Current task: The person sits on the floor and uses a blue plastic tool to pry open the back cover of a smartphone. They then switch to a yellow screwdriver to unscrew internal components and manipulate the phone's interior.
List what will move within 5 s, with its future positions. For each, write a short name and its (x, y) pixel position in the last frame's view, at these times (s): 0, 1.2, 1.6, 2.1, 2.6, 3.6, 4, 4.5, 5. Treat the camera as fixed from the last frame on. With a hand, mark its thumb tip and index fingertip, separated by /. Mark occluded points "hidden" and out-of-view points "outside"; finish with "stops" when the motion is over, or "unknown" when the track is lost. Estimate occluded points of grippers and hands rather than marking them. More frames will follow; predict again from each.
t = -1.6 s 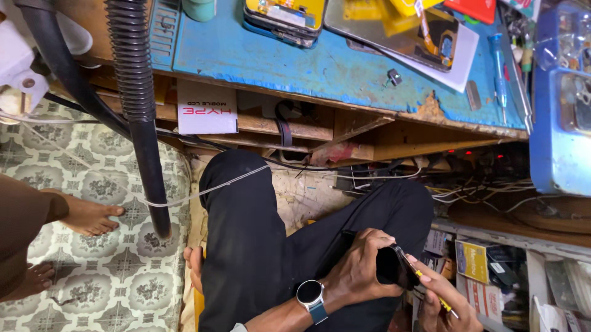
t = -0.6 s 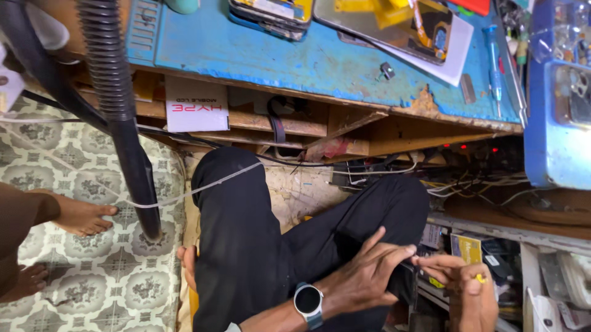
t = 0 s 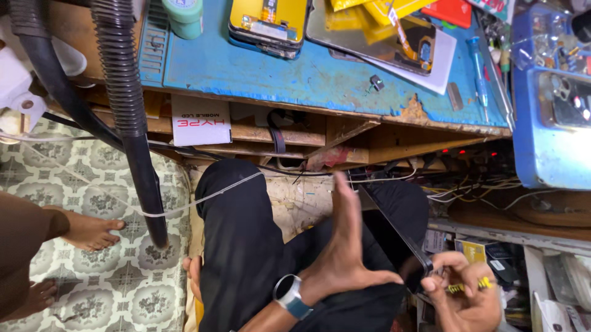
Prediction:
smartphone body: (392, 238) (366, 230) (366, 224) (362, 219) (366, 234) (370, 237) (372, 245) (361, 231) (353, 228)
black phone back cover: (397, 234) (373, 230) (374, 221) (369, 208) (371, 234) (373, 236) (375, 245) (368, 228) (358, 219)
yellow-handled blade tool: (467, 286) (405, 263) (407, 275) (391, 255) (471, 250) (424, 296) (430, 243) (397, 239) (377, 245)
left hand: (391, 275)/(352, 199) (386, 267)/(342, 194) (386, 266)/(339, 194) (377, 262)/(339, 192) (378, 263)/(352, 193) (380, 252)/(342, 181) (386, 258)/(347, 195) (383, 255)/(348, 198) (372, 248)/(344, 197)
right hand: (425, 278)/(459, 288) (404, 255)/(401, 244) (400, 256)/(404, 248) (381, 238)/(383, 224) (445, 238)/(429, 236) (398, 272)/(405, 267) (426, 239)/(420, 221) (387, 232)/(384, 223) (366, 234)/(369, 221)

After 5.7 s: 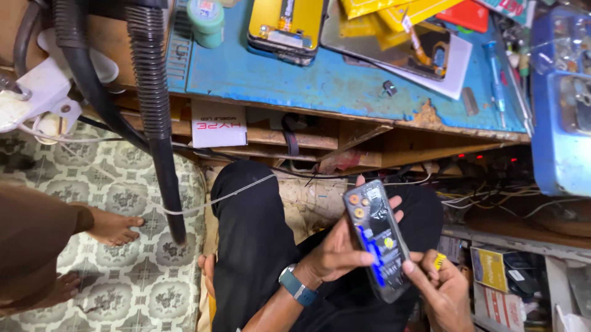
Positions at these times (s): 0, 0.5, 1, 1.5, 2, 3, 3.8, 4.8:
smartphone body: (378, 241) (378, 242) (365, 254) (360, 264) (370, 258) (371, 259) (380, 266) (400, 271)
black phone back cover: (378, 241) (380, 239) (375, 251) (363, 262) (361, 258) (361, 260) (391, 265) (380, 270)
yellow-handled blade tool: (439, 262) (406, 260) (396, 271) (387, 276) (395, 281) (397, 283) (419, 291) (438, 266)
black and blue phone battery: (381, 251) hidden hidden hidden hidden hidden (381, 282) (399, 280)
left hand: (373, 258)/(365, 181) (387, 247)/(341, 193) (384, 263)/(341, 196) (371, 256)/(347, 200) (361, 245)/(364, 208) (359, 237)/(363, 214) (395, 264)/(370, 209) (394, 265)/(382, 231)
right hand: (407, 267)/(428, 278) (397, 268)/(391, 257) (377, 285)/(378, 272) (357, 307)/(373, 281) (359, 301)/(386, 286) (358, 302)/(392, 290) (393, 295)/(404, 285) (427, 262)/(424, 252)

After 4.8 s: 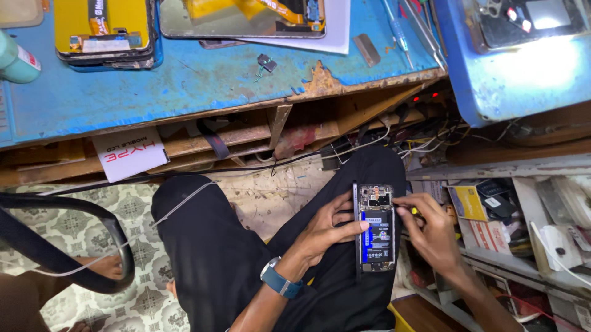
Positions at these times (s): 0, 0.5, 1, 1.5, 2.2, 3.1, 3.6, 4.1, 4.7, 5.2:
smartphone body: (377, 228) (378, 228) (379, 227) (379, 227) (379, 228) (378, 228) (378, 226) (385, 234) (378, 215) (333, 188)
black phone back cover: (357, 232) (359, 232) (360, 230) (360, 230) (359, 229) (360, 228) (337, 206) (425, 133) (564, 6) (564, 6)
yellow-handled blade tool: (415, 211) (405, 207) (401, 202) (409, 197) (410, 206) (383, 200) (407, 207) (476, 203) outside (525, 39)
black and blue phone battery: (377, 237) (379, 237) (380, 237) (380, 238) (380, 237) (379, 239) (378, 234) (384, 239) (377, 222) (334, 199)
left hand: (366, 226)/(354, 193) (369, 224)/(356, 192) (370, 224)/(358, 191) (369, 220)/(360, 190) (367, 219)/(359, 192) (370, 219)/(364, 191) (343, 188)/(338, 169) (361, 178)/(375, 143) (393, 223)/(373, 195) (320, 201)/(341, 173)
right hand: (403, 211)/(399, 201) (388, 213)/(389, 207) (387, 212)/(389, 203) (391, 204)/(391, 197) (393, 208)/(393, 197) (375, 208)/(375, 202) (380, 218)/(406, 193) (447, 192)/(441, 181) outside (511, 63)/(511, 57)

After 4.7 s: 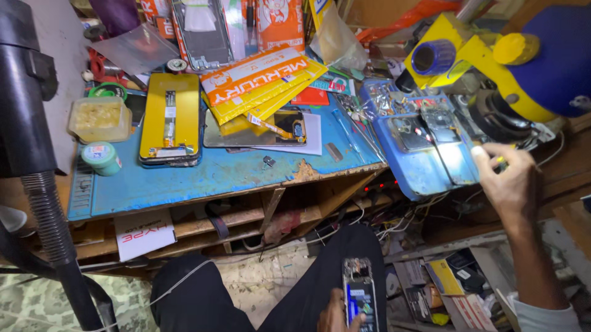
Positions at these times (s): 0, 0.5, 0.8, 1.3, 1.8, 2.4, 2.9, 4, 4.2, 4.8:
smartphone body: (360, 297) (314, 267) (298, 266) (295, 267) (297, 276) (283, 288) (284, 289) (287, 285) (283, 287) (272, 283)
yellow-handled blade tool: (497, 162) (427, 152) hidden hidden hidden hidden hidden (453, 155) (403, 282) outside
black and blue phone battery: (361, 305) (316, 277) (301, 276) (299, 277) (301, 288) (289, 299) (290, 298) (292, 294) (287, 294) (278, 290)
left hand: (375, 304)/(353, 277) (304, 279)/(320, 253) (270, 270)/(310, 256) (270, 271)/(310, 256) (266, 271)/(310, 259) (246, 270)/(297, 262) (245, 269)/(291, 257) (249, 264)/(298, 253) (242, 266)/(291, 255) (230, 271)/(279, 250)
right hand: (481, 151)/(488, 151) (424, 166)/(421, 163) (349, 288)/(351, 287) (313, 301)/(325, 279) (327, 284)/(325, 280) (318, 284)/(311, 278) (321, 271)/(320, 269) (447, 163)/(454, 155) (396, 278)/(405, 264) outside

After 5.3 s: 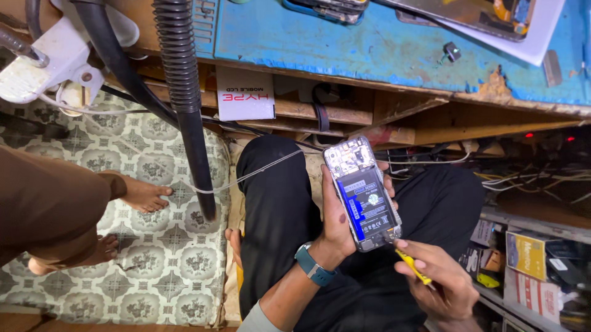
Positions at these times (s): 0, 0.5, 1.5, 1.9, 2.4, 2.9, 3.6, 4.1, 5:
smartphone body: (362, 194) (361, 194) (354, 191) (367, 196) (367, 200) (368, 202) (372, 202) (389, 199) (403, 203)
yellow-handled blade tool: (411, 264) (416, 260) (438, 230) (431, 216) (469, 220) (416, 302) (435, 277) (493, 243) (466, 239)
black and blue phone battery: (367, 203) (366, 204) (362, 202) (378, 208) (410, 209) (411, 221) (422, 220) (445, 210) (405, 219)
left hand: (320, 164)/(385, 166) (319, 166)/(382, 166) (337, 168)/(373, 165) (359, 179)/(384, 172) (387, 196)/(392, 179) (378, 194)/(399, 180) (391, 200)/(405, 182) (391, 205)/(386, 170) (392, 205)/(401, 175)
right hand: (398, 264)/(424, 257) (401, 256)/(426, 248) (447, 229)/(440, 226) (381, 219)/(415, 214) (427, 217)/(457, 228) (420, 243)/(431, 274) (444, 223)/(451, 245) (453, 227)/(487, 254) (420, 228)/(449, 255)

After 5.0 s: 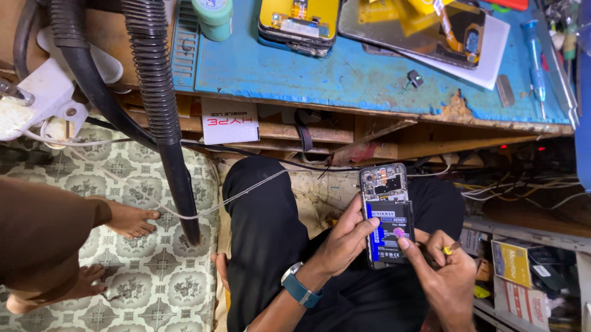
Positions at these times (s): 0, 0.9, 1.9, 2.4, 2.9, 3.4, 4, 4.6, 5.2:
smartphone body: (387, 216) (385, 214) (382, 214) (368, 207) (371, 209) (376, 218) (383, 223) stops
yellow-handled blade tool: (448, 249) (445, 240) (450, 225) (434, 224) (424, 227) (417, 214) (424, 212) (421, 211) (417, 209)
black and blue phone battery: (390, 231) (386, 229) (385, 225) (372, 220) (373, 222) (377, 231) (383, 235) stops
left hand: (376, 219)/(384, 189) (380, 217)/(384, 187) (382, 218)/(379, 187) (378, 217)/(367, 188) (370, 205)/(374, 192) (369, 207)/(375, 196) (380, 220)/(383, 201) (381, 219)/(383, 200) (377, 215)/(380, 199)
right hand: (404, 240)/(433, 265) (408, 238)/(432, 256) (414, 222)/(445, 228) (399, 235)/(422, 231) (399, 235)/(417, 233) (388, 210)/(389, 199) (403, 208)/(397, 202) (397, 207)/(398, 201) (393, 203)/(395, 203)

